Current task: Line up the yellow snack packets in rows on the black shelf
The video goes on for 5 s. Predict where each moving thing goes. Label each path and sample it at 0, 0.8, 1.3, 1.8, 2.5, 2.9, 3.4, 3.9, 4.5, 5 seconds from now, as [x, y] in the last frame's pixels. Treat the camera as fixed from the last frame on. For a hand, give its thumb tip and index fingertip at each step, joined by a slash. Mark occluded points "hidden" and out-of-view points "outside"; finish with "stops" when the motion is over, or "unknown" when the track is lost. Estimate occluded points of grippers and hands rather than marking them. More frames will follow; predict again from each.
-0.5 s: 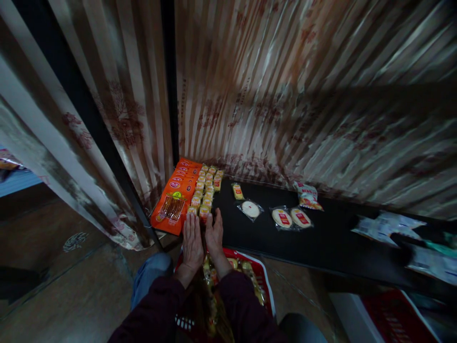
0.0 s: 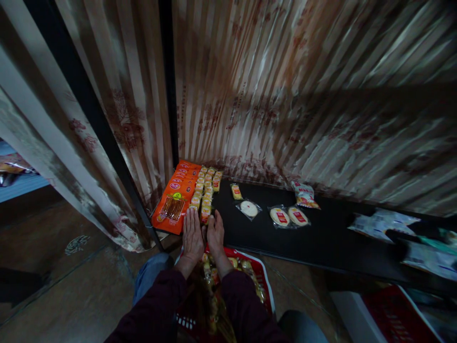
left hand: [202, 227]/[196, 212] [199, 232]/[197, 216] [206, 266]/[208, 247] [205, 295]/[209, 279] [192, 304]/[192, 285] [191, 304]/[193, 291] [200, 312]/[203, 292] [208, 311]/[211, 288] [205, 309]/[208, 287] [204, 305]/[207, 286]
right hand: [213, 216]/[215, 211] [209, 217]/[214, 211] [212, 239]/[212, 227] [211, 283]/[205, 277] [207, 304]/[204, 290] [207, 302]/[206, 288] [207, 298]/[206, 286] [215, 297]/[210, 285] [214, 301]/[210, 285] [214, 301]/[212, 282]

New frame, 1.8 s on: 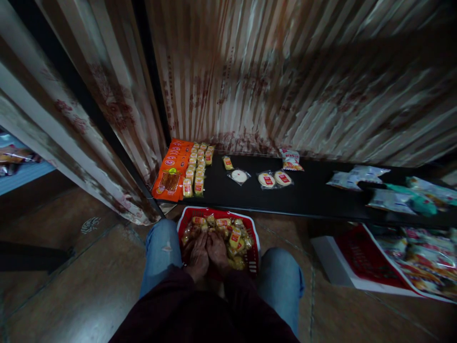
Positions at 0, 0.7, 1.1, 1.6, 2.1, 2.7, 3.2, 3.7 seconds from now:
left hand: [206, 246]/[209, 235] [196, 253]/[195, 241] [195, 253]/[196, 245] [202, 257]/[204, 244] [208, 255]/[210, 240] [205, 254]/[207, 240] [205, 251]/[206, 239] [206, 247]/[208, 237]
right hand: [209, 237]/[204, 233] [208, 252]/[205, 244] [207, 251]/[206, 242] [207, 247]/[206, 240] [213, 244]/[209, 238] [212, 247]/[209, 238] [212, 247]/[210, 236] [215, 243]/[212, 232]

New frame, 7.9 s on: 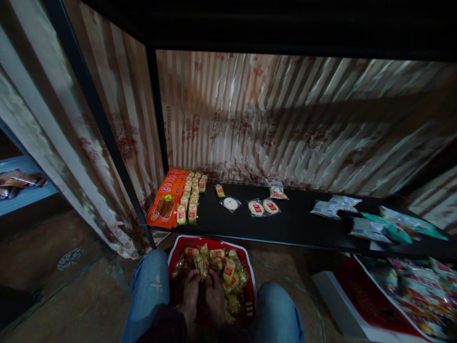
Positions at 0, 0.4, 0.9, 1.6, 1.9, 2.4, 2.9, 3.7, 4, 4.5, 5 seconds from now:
yellow snack packet with red label: [204, 268] [207, 264] [207, 263] [209, 245] [211, 236] [211, 225] [211, 218] [210, 207] [209, 204] [207, 199] [206, 194]
left hand: [203, 274]/[201, 275] [208, 274]/[206, 273] [203, 274]/[204, 265] [203, 258]/[206, 248] [203, 248]/[208, 239] [205, 236]/[208, 227] [206, 229]/[208, 220] [207, 217]/[207, 211] [210, 214]/[211, 209] [208, 208]/[208, 204] [208, 202]/[208, 198]
right hand: [208, 274]/[206, 271] [206, 270]/[203, 271] [209, 265]/[206, 265] [213, 252]/[211, 247] [214, 242]/[213, 237] [214, 231]/[214, 227] [212, 225]/[213, 221] [211, 213]/[211, 210] [210, 209]/[210, 207] [210, 204]/[209, 201] [209, 201]/[207, 196]

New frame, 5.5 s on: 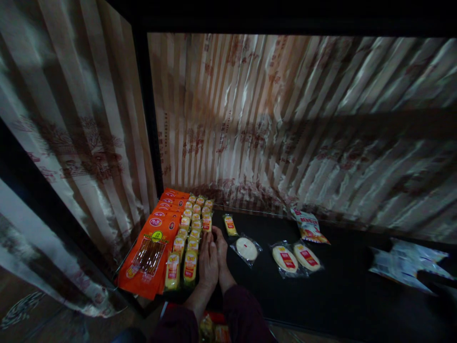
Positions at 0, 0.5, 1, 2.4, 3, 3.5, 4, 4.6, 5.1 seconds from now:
left hand: [213, 243]/[212, 233] [213, 241]/[211, 232] [211, 240]/[210, 230] [211, 242]/[209, 232] [213, 244]/[213, 236] [214, 257]/[216, 248] [216, 281]/[219, 270] [211, 317]/[217, 298] outside
right hand: [211, 238]/[207, 229] [210, 236]/[206, 231] [210, 234]/[209, 226] [210, 227]/[212, 219] [216, 231]/[214, 227] [217, 247]/[213, 241] [218, 267]/[214, 262] [216, 304]/[207, 289] outside

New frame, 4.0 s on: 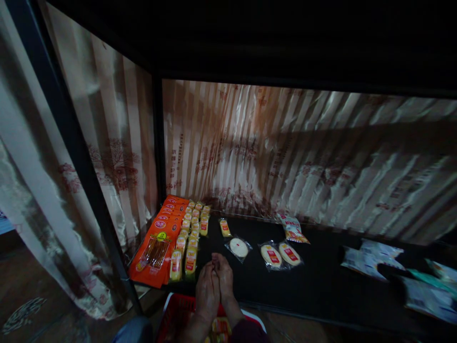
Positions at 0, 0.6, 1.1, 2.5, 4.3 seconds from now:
left hand: [213, 273]/[216, 266] [208, 301]/[214, 287] outside/[207, 331] outside unknown
right hand: [215, 262]/[211, 258] [213, 292]/[205, 280] [206, 339]/[198, 330] outside outside

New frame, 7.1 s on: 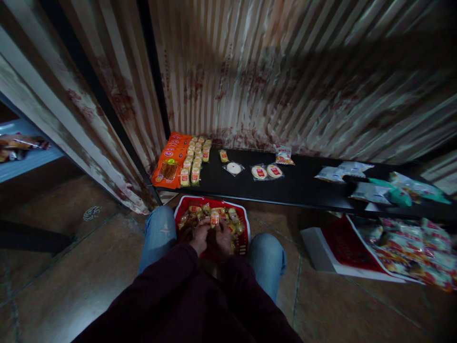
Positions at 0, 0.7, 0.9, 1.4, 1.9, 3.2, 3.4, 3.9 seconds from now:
yellow snack packet with red label: [215, 219] [217, 215] [218, 212] [217, 200] [216, 189] [214, 172] [213, 170] [211, 164]
left hand: [212, 227]/[211, 220] [215, 221]/[213, 217] [216, 218]/[213, 214] [214, 207]/[213, 203] [213, 196]/[213, 192] [210, 180]/[212, 177] [209, 177]/[212, 175] [212, 172]/[212, 169]
right hand: [218, 224]/[216, 220] [220, 219]/[219, 215] [221, 218]/[221, 211] [218, 207]/[219, 200] [218, 195]/[218, 190] [217, 178]/[217, 173] [216, 176]/[216, 171] [214, 170]/[214, 166]

